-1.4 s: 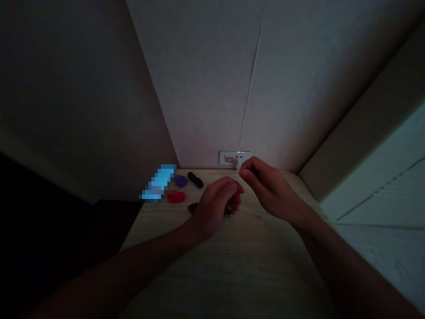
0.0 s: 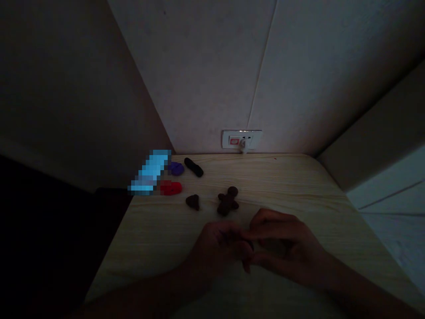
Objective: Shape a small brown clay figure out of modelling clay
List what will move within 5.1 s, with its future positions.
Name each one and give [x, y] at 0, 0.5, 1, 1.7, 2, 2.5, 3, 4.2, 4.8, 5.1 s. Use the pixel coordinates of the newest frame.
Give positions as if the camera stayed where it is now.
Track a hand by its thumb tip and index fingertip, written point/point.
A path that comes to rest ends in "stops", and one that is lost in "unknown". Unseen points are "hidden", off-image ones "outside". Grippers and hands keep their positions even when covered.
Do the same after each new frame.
small piece of brown clay: [250, 244] [249, 234] [249, 229] [245, 237] [248, 237] [246, 236] [251, 234] [243, 222] [244, 225] [246, 229]
left hand: [256, 247]/[250, 247] [249, 233]/[251, 228] [250, 234]/[245, 225] [251, 243]/[240, 233] [253, 240]/[242, 227] [245, 230]/[243, 237] [250, 237]/[247, 238] [249, 231]/[232, 223] [242, 225]/[242, 232] [244, 228]/[246, 238]
right hand: [251, 264]/[242, 245] [252, 242]/[243, 228] [254, 236]/[244, 229] [248, 249]/[250, 243] [248, 237]/[253, 243] [243, 251]/[247, 242] [246, 247]/[251, 252] [245, 230]/[250, 229] [244, 235]/[244, 230] [245, 235]/[244, 228]

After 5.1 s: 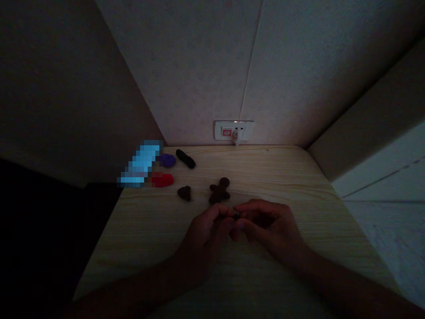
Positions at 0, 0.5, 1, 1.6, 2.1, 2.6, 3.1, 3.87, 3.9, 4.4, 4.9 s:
left hand: [234, 216]/[236, 226] [240, 225]/[237, 228] [233, 215]/[233, 214] [236, 225]/[239, 214] [237, 218]/[237, 216] [235, 218]/[234, 218] [240, 226]/[236, 215] [234, 218]/[236, 215] [234, 219]/[236, 215] [237, 220]/[239, 214] [238, 224]/[235, 214]
right hand: [234, 222]/[233, 216] [236, 218]/[239, 226] [234, 227]/[233, 214] [235, 225]/[235, 219] [239, 217]/[238, 223] [235, 229]/[233, 214] [239, 225]/[236, 226] [239, 227]/[234, 220] [239, 226]/[234, 220] [238, 231]/[234, 216] [244, 223]/[234, 215]

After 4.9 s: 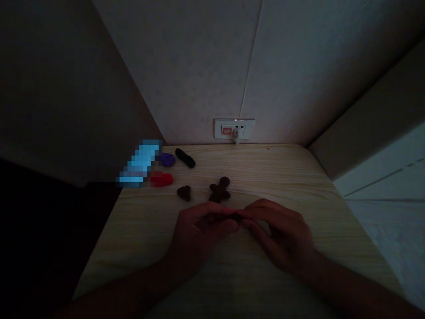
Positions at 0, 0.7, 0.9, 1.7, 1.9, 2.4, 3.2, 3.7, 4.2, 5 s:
small piece of brown clay: [238, 218] [237, 223] [237, 227] [238, 223] [238, 225] [238, 228] stops
left hand: [238, 225]/[235, 214] [238, 226]/[233, 216] [242, 232]/[234, 218] [236, 223]/[240, 219] [239, 223]/[235, 213] [240, 226]/[237, 218] [239, 225]/[240, 219] [238, 222]/[237, 226] [239, 223]/[237, 234] [238, 225]/[246, 225]
right hand: [245, 224]/[234, 215] [241, 234]/[239, 223] [245, 236]/[240, 232] [243, 232]/[240, 225] [242, 230]/[239, 227] [242, 232]/[234, 224] [240, 236]/[243, 231] [242, 235]/[240, 230] [241, 237]/[241, 232] [242, 237]/[239, 227]

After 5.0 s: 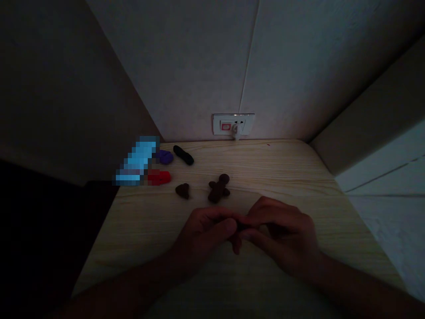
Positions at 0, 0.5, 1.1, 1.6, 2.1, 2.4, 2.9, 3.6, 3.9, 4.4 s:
left hand: [237, 224]/[246, 223] [242, 231]/[235, 223] [240, 225]/[239, 220] [236, 226]/[238, 224] [237, 223]/[233, 220] [241, 222]/[236, 218] [236, 221]/[235, 225] [242, 225]/[241, 225] [243, 226]/[245, 227] [242, 224]/[247, 222]
right hand: [241, 235]/[239, 225] [242, 228]/[238, 223] [241, 232]/[238, 220] [242, 227]/[240, 221] [241, 233]/[239, 219] [241, 232]/[241, 221] [243, 236]/[240, 223] [241, 229]/[236, 217] [240, 226]/[233, 214] [243, 223]/[232, 213]

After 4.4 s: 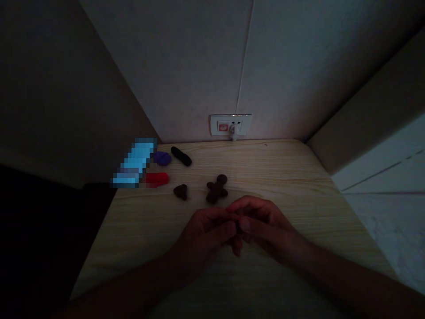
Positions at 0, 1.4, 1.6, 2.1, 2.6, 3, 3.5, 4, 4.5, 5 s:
left hand: [239, 224]/[244, 222] [236, 222]/[237, 226] [236, 224]/[239, 229] [238, 222]/[241, 218] [236, 228]/[233, 218] [234, 228]/[235, 218] [234, 221]/[233, 214] [235, 220]/[237, 219] stops
right hand: [240, 223]/[230, 214] [236, 237]/[226, 219] [235, 240]/[227, 220] [240, 231]/[229, 213] [240, 226]/[237, 218] [241, 228]/[237, 219] [239, 229]/[236, 220] [240, 233]/[232, 217] stops

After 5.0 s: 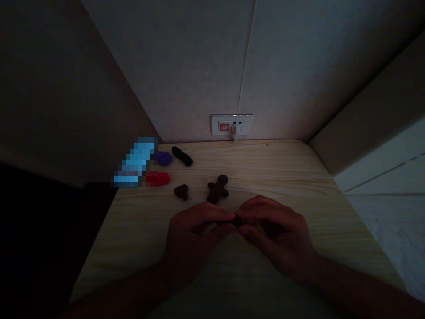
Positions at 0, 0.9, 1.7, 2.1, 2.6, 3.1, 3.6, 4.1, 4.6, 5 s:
left hand: [235, 226]/[236, 219] [235, 228]/[232, 211] [232, 223]/[233, 218] [232, 222]/[236, 215] [234, 225]/[244, 217] [234, 225]/[241, 213] [233, 224]/[245, 207] [236, 224]/[239, 203] [235, 220]/[235, 211] [234, 220]/[236, 212]
right hand: [240, 230]/[235, 217] [239, 226]/[238, 221] [238, 221]/[237, 231] [236, 228]/[242, 228] [235, 230]/[241, 228] [238, 223]/[238, 223] [239, 223]/[239, 220] [240, 221]/[240, 218] [238, 227]/[236, 217] [238, 229]/[236, 216]

